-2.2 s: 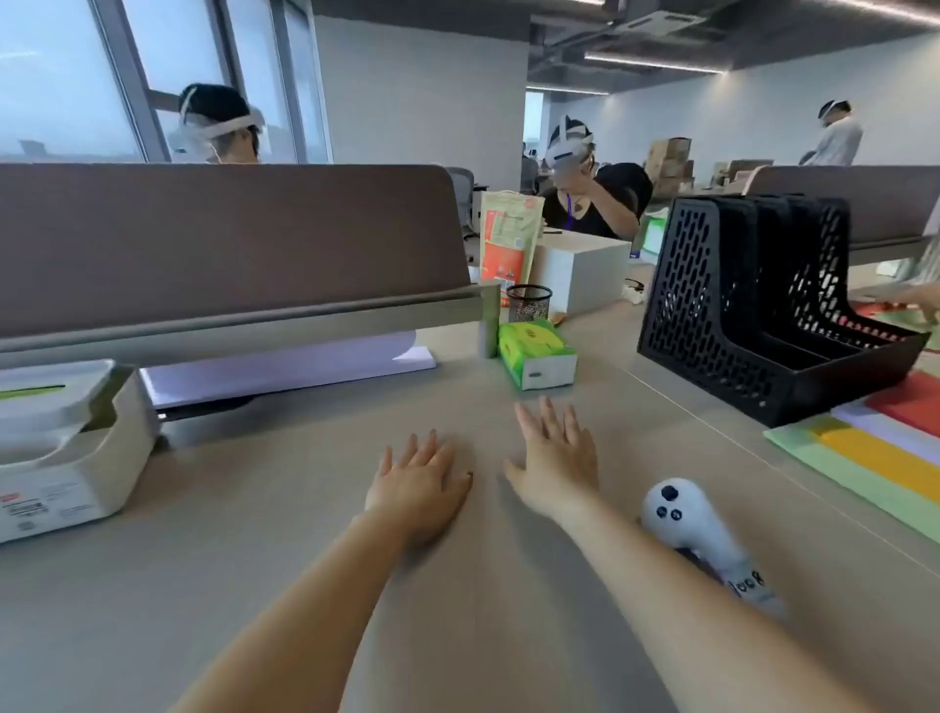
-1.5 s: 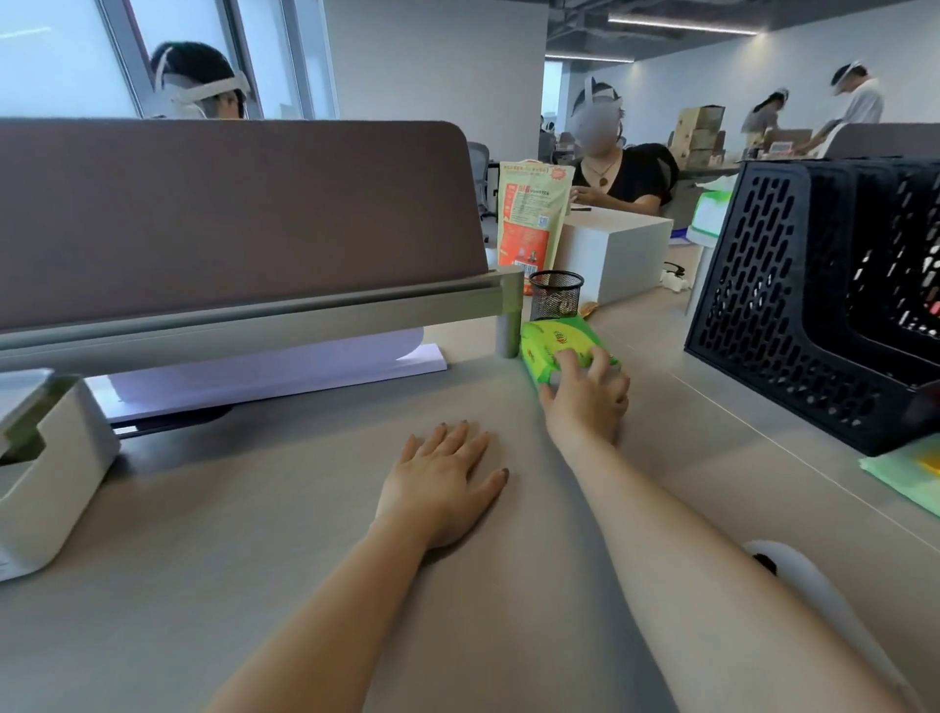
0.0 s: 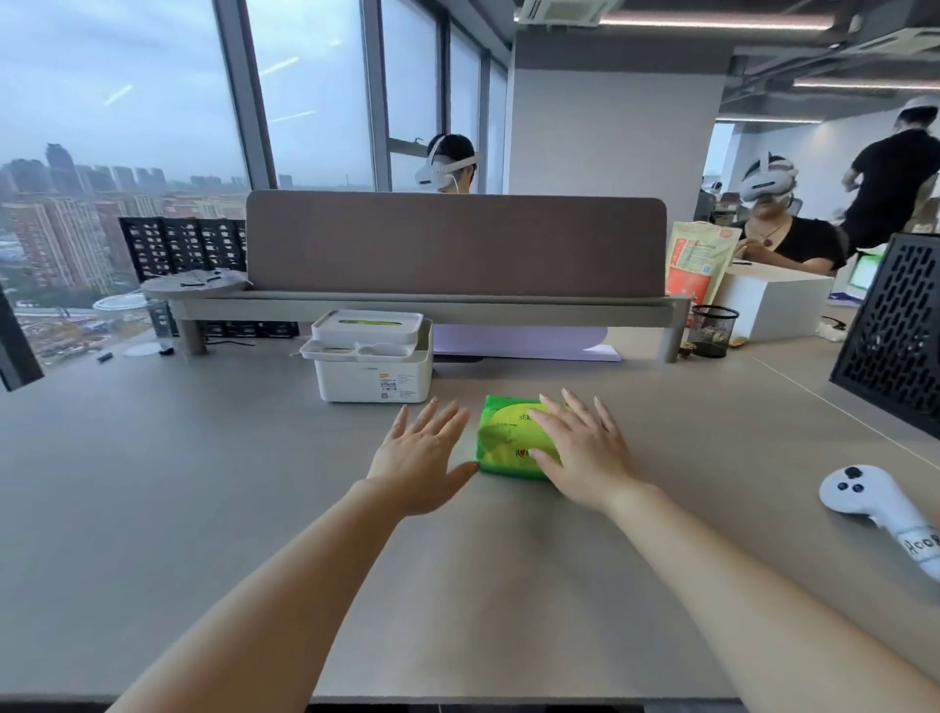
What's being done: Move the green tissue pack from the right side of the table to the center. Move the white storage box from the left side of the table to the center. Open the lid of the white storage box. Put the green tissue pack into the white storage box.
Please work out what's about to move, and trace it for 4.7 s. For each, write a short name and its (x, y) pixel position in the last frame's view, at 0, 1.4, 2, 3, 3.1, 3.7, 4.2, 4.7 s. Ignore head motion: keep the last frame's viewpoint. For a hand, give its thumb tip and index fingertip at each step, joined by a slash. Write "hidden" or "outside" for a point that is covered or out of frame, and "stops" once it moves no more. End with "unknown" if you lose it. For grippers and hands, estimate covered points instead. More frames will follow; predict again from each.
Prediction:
full green tissue pack: (521, 437) (542, 436) stops
white storage box: (373, 373) (395, 405) (409, 462) (409, 425) stops
white slotted box lid: (366, 331) (396, 350) (398, 384) (230, 389) (202, 421) (211, 466) stops
crumpled green tissue pack: (367, 322) (394, 336) (394, 375) (396, 384) (396, 384) (396, 384) (389, 383) (409, 380)
left hand: (480, 455)/(468, 399) (359, 409)/(361, 359) (389, 442)/(389, 424) (262, 418)/(260, 421) (231, 437)/(239, 436) (281, 466)/(277, 451) (354, 395)/(348, 362) (409, 424)/(392, 368)
right hand: (533, 445)/(529, 403) (406, 389)/(394, 379) (456, 438)/(442, 432) (373, 447)/(382, 384) (362, 452)/(369, 394) (371, 451)/(374, 414) (411, 402)/(419, 362) (457, 374)/(455, 380)

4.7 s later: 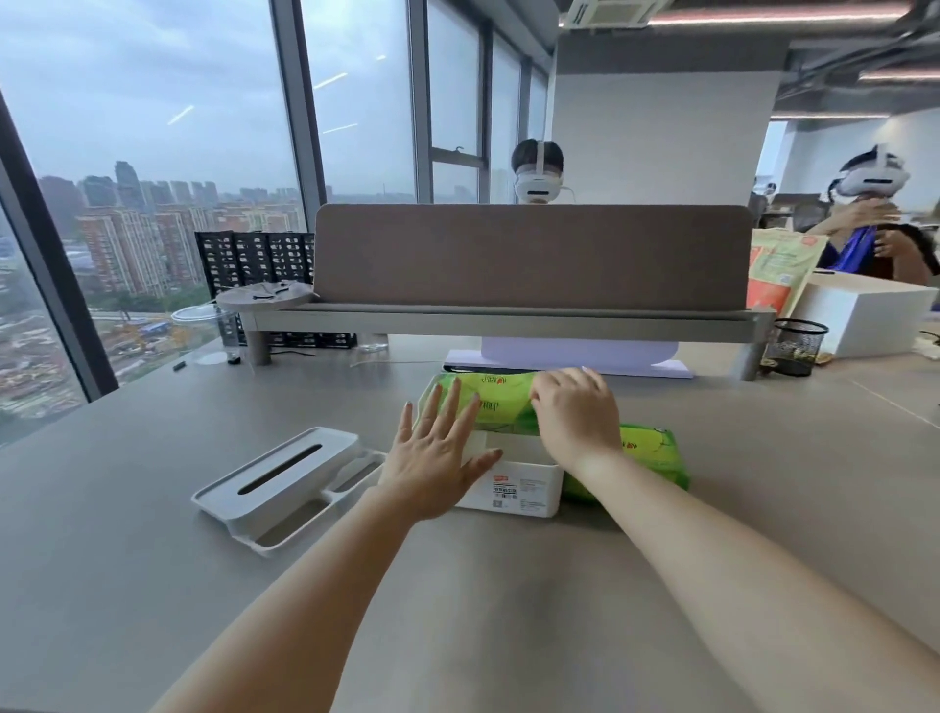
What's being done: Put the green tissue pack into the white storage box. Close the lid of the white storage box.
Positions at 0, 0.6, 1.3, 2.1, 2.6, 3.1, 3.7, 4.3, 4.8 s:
full green tissue pack: (643, 459) (643, 459) (637, 466) (655, 495) (677, 440) (522, 385) (490, 392) (476, 396) (483, 399)
white slotted box lid: (286, 484) (286, 484) (286, 484) (286, 484) (286, 484) (286, 484) (286, 484) (295, 477) (316, 442)
crumpled green tissue pack: (496, 401) (602, 367) (634, 421) stops
left hand: (498, 449)/(477, 388) (515, 423)/(490, 376) (622, 496)/(603, 420) (619, 510)/(607, 467) (641, 440)/(641, 390) (499, 398)/(497, 352) (454, 431)/(437, 377) (351, 495)/(348, 493) (355, 443)/(357, 457)
right hand: (544, 395)/(540, 401) (668, 384)/(653, 387) (641, 492)/(651, 421) (685, 516)/(679, 459) (707, 448)/(706, 404) (561, 387)/(551, 355) (504, 397)/(521, 360) (472, 403)/(504, 359) (521, 403)/(496, 388)

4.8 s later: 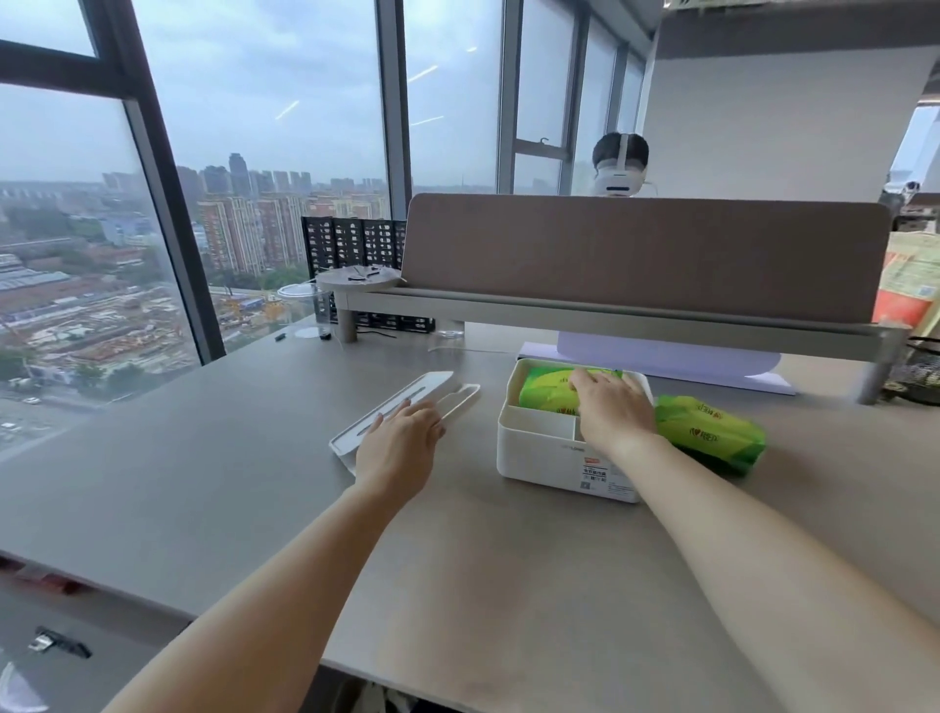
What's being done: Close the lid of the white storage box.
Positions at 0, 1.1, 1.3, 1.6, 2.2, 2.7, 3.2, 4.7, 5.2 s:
full green tissue pack: (564, 391) (587, 374) stops
white slotted box lid: (399, 416) (580, 379) (578, 388) (573, 388) (585, 389) stops
left hand: (436, 421)/(437, 434) (586, 424)/(604, 405) (581, 433)/(600, 410) (584, 416)/(588, 381) (563, 398)/(533, 362) (558, 397)/(524, 364) (558, 400)/(523, 363) (572, 377)/(557, 351) (574, 376)/(561, 369)
right hand: (601, 400)/(575, 382) (664, 388)/(654, 357) (639, 398)/(635, 365) (622, 400)/(625, 371) (615, 412)/(634, 377) (618, 408)/(632, 379) (622, 410)/(634, 382) (587, 377)/(610, 358) (589, 380)/(612, 367)

